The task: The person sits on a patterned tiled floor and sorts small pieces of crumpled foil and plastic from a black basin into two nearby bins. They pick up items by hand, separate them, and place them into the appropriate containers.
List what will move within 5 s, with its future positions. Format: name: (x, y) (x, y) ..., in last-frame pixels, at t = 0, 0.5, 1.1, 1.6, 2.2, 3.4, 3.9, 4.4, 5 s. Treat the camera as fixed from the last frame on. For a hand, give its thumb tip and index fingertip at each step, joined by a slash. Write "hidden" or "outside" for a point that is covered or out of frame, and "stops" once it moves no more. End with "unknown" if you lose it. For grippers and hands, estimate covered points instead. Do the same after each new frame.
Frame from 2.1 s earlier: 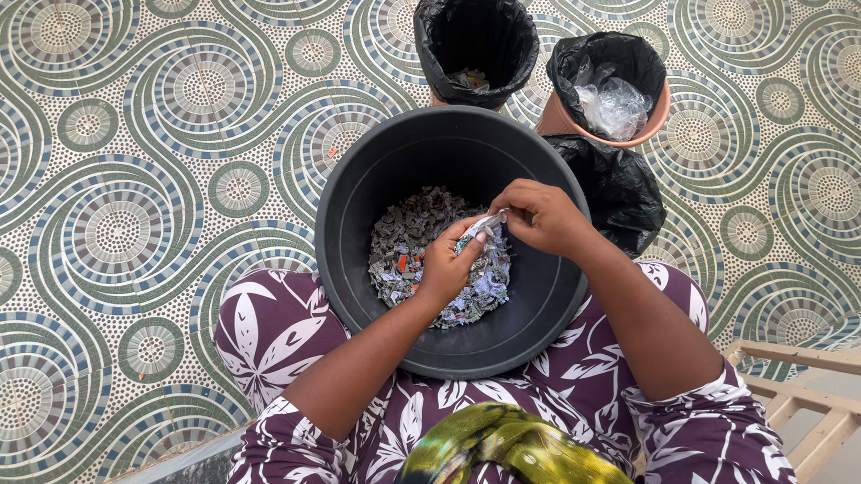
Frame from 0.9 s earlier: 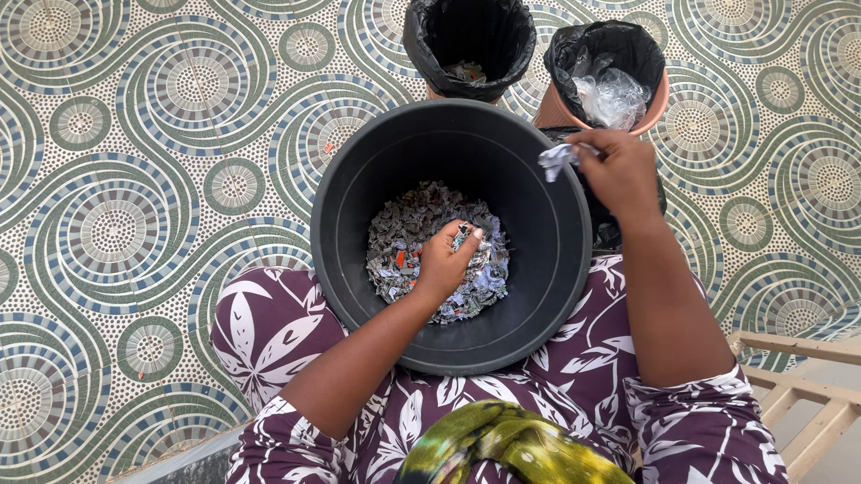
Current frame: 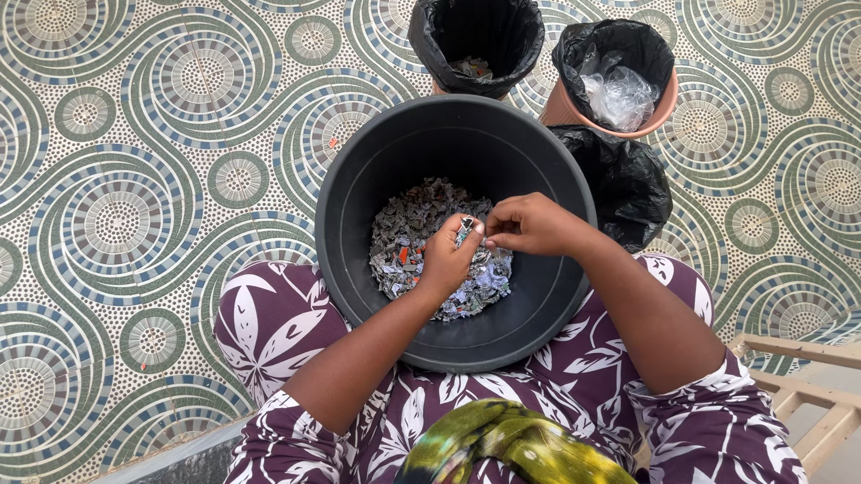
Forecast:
small grey-white scrap: hidden (505, 223) (562, 145) hidden hidden hidden hidden hidden hidden
small lilac scrap: hidden hidden hidden hidden hidden (487, 234) (493, 221) (506, 206) hidden
right hand: (490, 246)/(493, 234) (506, 224)/(505, 218) (570, 152)/(574, 150) (525, 199)/(523, 188) (500, 228)/(498, 216) (543, 182)/(547, 179) (505, 220)/(504, 213) (510, 205)/(506, 196) (492, 226)/(485, 209)

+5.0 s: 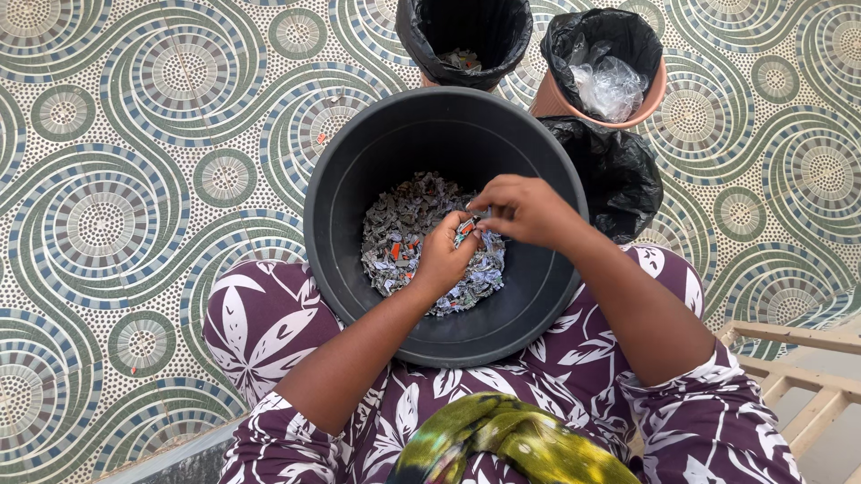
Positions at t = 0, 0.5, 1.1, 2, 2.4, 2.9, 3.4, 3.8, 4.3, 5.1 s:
handful of shredded scraps: (464, 233) (462, 233) (455, 228) (458, 238) (460, 241) (458, 228) (463, 245) (463, 252) (459, 246) (465, 242)
orange and white scrap: (468, 226) (583, 162) hidden hidden hidden hidden hidden hidden hidden hidden
white and turquoise scrap: hidden hidden hidden (458, 244) (464, 233) (482, 209) (585, 187) hidden hidden hidden
left hand: (478, 230)/(479, 222) (478, 232)/(481, 228) (472, 223)/(472, 223) (444, 215)/(467, 225) (447, 213)/(467, 225) (471, 223)/(470, 231) (439, 214)/(476, 229) (436, 222)/(479, 212) (435, 219)/(480, 217) (478, 229)/(481, 236)
right hand: (486, 223)/(478, 207) (584, 171)/(596, 158) (495, 229)/(498, 221) (466, 252)/(467, 240) (476, 249)/(476, 225) (495, 196)/(499, 188) (583, 157)/(580, 146) (476, 234)/(472, 224) (471, 242)/(455, 224) (504, 199)/(497, 193)

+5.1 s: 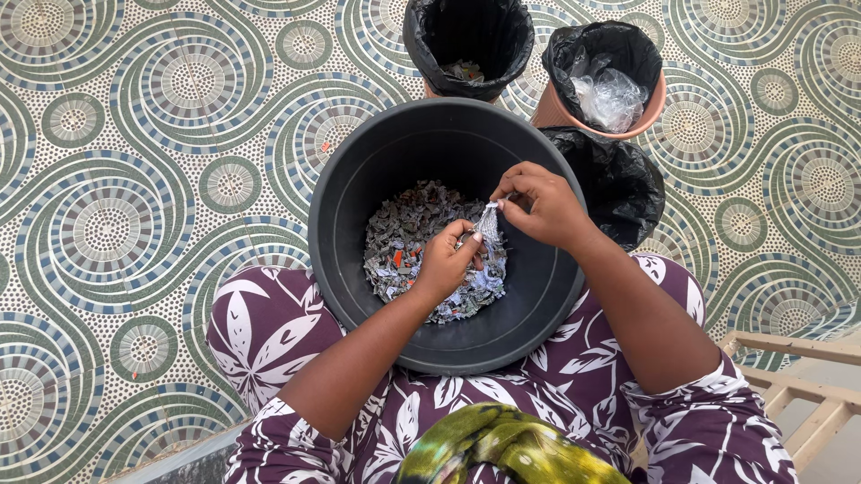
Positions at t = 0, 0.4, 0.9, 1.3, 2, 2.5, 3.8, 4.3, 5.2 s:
white printed scrap: (488, 223) (576, 161) hidden hidden hidden hidden hidden hidden hidden
left hand: (478, 234)/(481, 242) (459, 221)/(477, 233) (436, 227)/(471, 214) (441, 221)/(480, 236) (466, 223)/(477, 227) (465, 231)/(479, 229) (441, 214)/(468, 215) (447, 217)/(476, 221) (454, 217)/(482, 232)
right hand: (504, 204)/(497, 198) (590, 156)/(590, 147) (469, 259)/(462, 237) (486, 225)/(487, 218) (482, 231)/(474, 222) (483, 231)/(467, 224) (475, 259)/(461, 237) (487, 239)/(471, 234) (595, 157)/(594, 151)

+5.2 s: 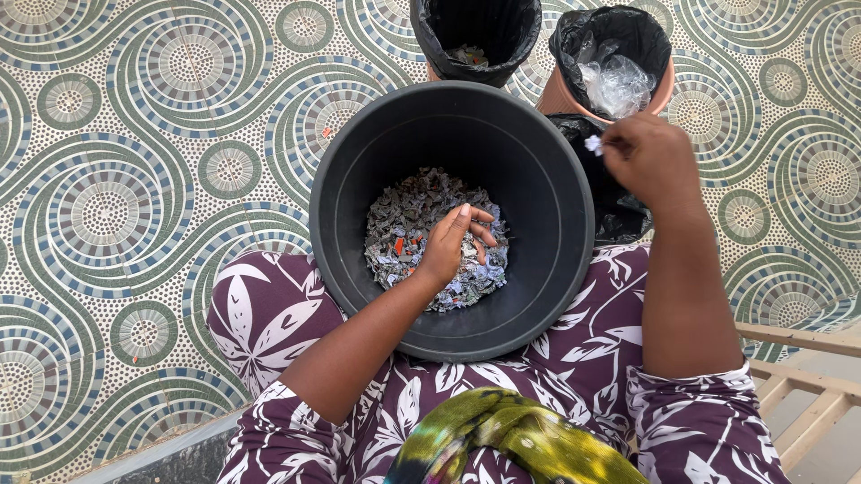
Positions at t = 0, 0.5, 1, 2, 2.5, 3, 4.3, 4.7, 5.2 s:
handful of shredded scraps: (470, 246) (470, 243) (477, 237) (476, 238) (479, 232) (473, 239) (475, 226) stops
crumpled white scrap: hidden hidden (484, 206) (483, 207) (488, 208) (619, 150) hidden hidden hidden
small silvery scrap: hidden hidden hidden hidden hidden hidden hidden (518, 174) (598, 169)
left hand: (463, 205)/(490, 221) (458, 201)/(487, 212) (485, 219)/(491, 226) (478, 217)/(483, 224) (484, 219)/(486, 228) (470, 206)/(485, 228) (487, 217)/(487, 222) (485, 215)/(486, 219) (490, 222)/(488, 215)
right hand: (608, 146)/(606, 140) (485, 248)/(479, 234) (500, 206)/(502, 197) (568, 146)/(569, 136) (501, 216)/(492, 192) (623, 154)/(637, 128) (503, 202)/(504, 193) (529, 174)/(528, 163) (616, 160)/(626, 136)

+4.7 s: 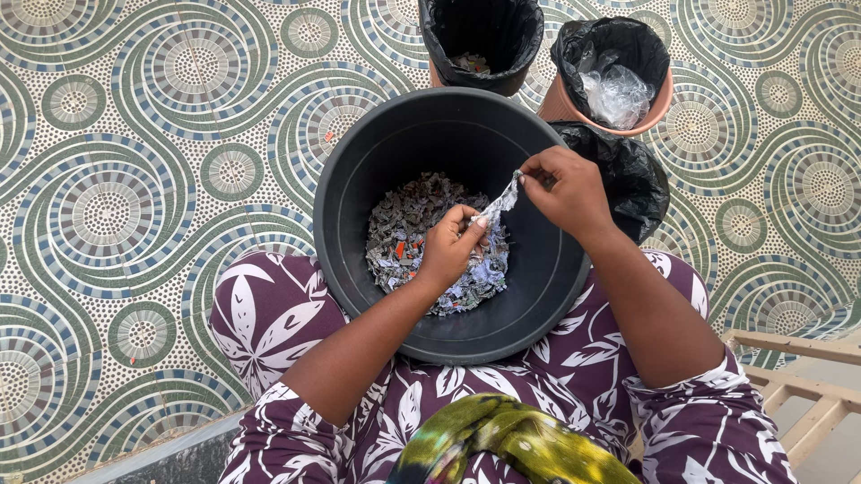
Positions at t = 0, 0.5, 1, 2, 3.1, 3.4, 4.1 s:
long printed strip: (498, 206) (493, 216) (474, 226) (534, 183) hidden hidden hidden
small silvery scrap: (515, 180) (595, 176) hidden hidden hidden hidden hidden
left hand: (482, 221)/(484, 224) (487, 227)/(486, 220) (489, 230)/(476, 227) (488, 227)/(488, 230) (477, 215)/(489, 230) (466, 207)/(488, 226) (476, 211)/(483, 230)
right hand: (526, 180)/(525, 169) (612, 166)/(622, 143) (511, 208)/(508, 199) (547, 184)/(545, 171) (544, 187)/(542, 174) (590, 162)/(598, 146) (484, 225)/(477, 216)

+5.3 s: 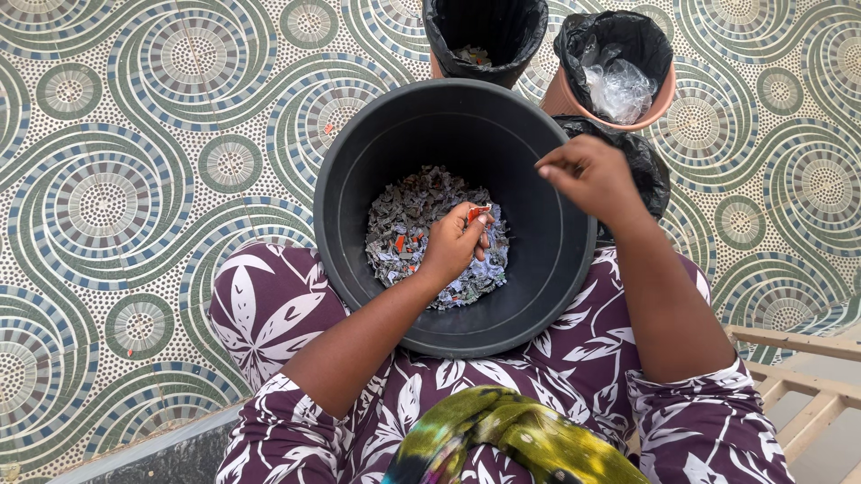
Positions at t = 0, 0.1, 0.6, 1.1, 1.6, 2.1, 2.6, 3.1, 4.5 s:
handful of shredded scraps: (474, 226) (474, 227) (472, 226) (477, 237) (471, 237) (467, 246) (471, 242) hidden hidden
bright orange scrap: (476, 212) (478, 213) (579, 152) hidden hidden hidden hidden hidden hidden
left hand: (483, 216)/(491, 222) (485, 217)/(492, 223) (484, 218)/(491, 225) (477, 210)/(490, 223) (457, 198)/(489, 220) (451, 201)/(483, 211) (451, 198)/(485, 209) (463, 188)/(447, 187) (477, 223)/(489, 196)
right hand: (543, 174)/(544, 161) (508, 204)/(506, 192) (593, 153)/(600, 150) (490, 217)/(488, 206) (589, 159)/(595, 147) (493, 217)/(490, 208) (470, 253)/(468, 240) (496, 216)/(496, 196) (496, 256)/(483, 182)

